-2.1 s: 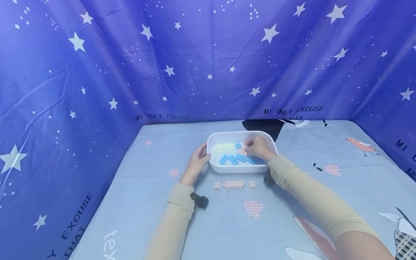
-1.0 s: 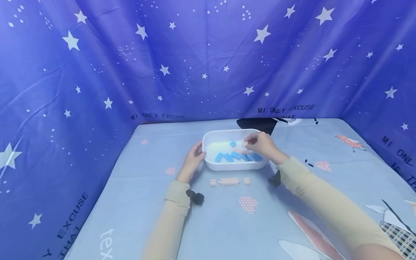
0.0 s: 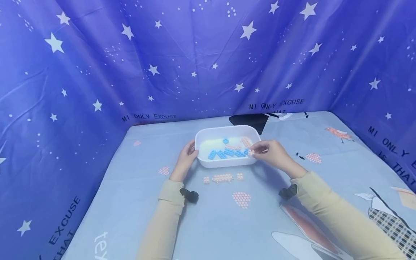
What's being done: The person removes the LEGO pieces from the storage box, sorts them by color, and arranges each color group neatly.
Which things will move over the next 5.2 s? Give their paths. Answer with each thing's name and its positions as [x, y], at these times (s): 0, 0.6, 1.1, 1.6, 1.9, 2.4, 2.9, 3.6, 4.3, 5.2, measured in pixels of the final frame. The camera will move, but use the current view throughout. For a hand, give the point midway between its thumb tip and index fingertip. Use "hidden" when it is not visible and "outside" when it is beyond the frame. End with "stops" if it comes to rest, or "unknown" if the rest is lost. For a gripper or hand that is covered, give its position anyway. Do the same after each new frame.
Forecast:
small pink square brick: [251, 152] [251, 163] [250, 169] [249, 173] stops
right hand: [256, 153] [258, 163] [256, 169] [254, 174] [253, 175] [253, 176] [255, 174] [257, 160] [253, 152] [242, 141]

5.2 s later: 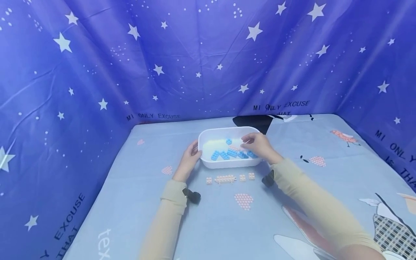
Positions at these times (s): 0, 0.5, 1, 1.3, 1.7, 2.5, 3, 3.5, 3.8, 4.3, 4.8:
small pink square brick: [240, 149] [240, 149] [240, 148] [238, 148] [237, 148] [238, 143] [247, 145] [258, 153] [263, 158] [265, 164] [267, 170]
right hand: [246, 143] [245, 146] [243, 147] [242, 148] [241, 149] [242, 145] [250, 146] [262, 154] [266, 159] [270, 165] [271, 171]

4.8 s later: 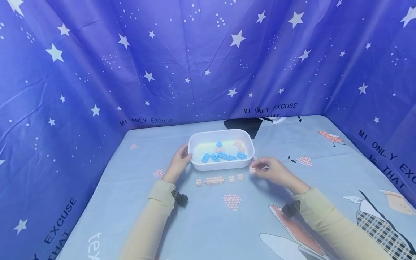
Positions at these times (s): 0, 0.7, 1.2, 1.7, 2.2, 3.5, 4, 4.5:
small pink square brick: [252, 170] [252, 175] [251, 176] stops
right hand: [257, 172] [257, 176] [254, 178] [253, 179] [253, 179] [258, 166] [246, 156] [238, 148]

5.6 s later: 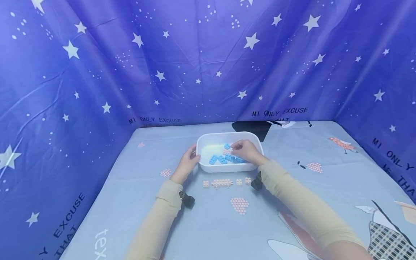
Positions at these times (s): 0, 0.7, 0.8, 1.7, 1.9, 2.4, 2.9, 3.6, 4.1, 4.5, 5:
medium pink brick: [228, 152] [227, 152] [227, 152] [226, 152] [226, 151] [223, 146] [220, 146] [230, 151] [250, 157] [263, 163] [272, 171]
right hand: [235, 150] [231, 151] [232, 151] [231, 152] [231, 152] [229, 148] [226, 146] [234, 153] [256, 158] [269, 164] [279, 172]

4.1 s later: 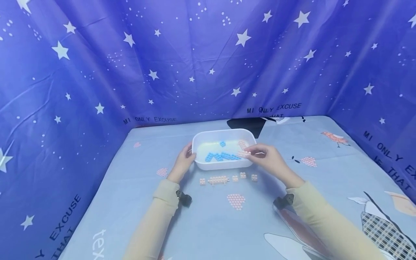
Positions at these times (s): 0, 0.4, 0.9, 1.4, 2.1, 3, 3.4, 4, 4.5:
medium pink brick: [244, 154] [257, 159] [266, 167] [267, 174] stops
right hand: [250, 154] [263, 160] [273, 167] [272, 174] [272, 175] [270, 174] [271, 164] [259, 146] [247, 140]

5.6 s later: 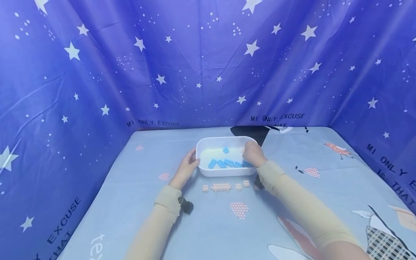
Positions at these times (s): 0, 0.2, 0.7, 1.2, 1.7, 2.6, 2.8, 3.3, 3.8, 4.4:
long pink brick: [244, 152] [244, 152] [241, 151] [237, 151] [235, 152] [250, 153] [256, 158] [271, 170] [281, 178] [292, 183]
right hand: [250, 153] [249, 153] [247, 152] [243, 156] [241, 153] [258, 156] [265, 161] [278, 172] [289, 179] [298, 185]

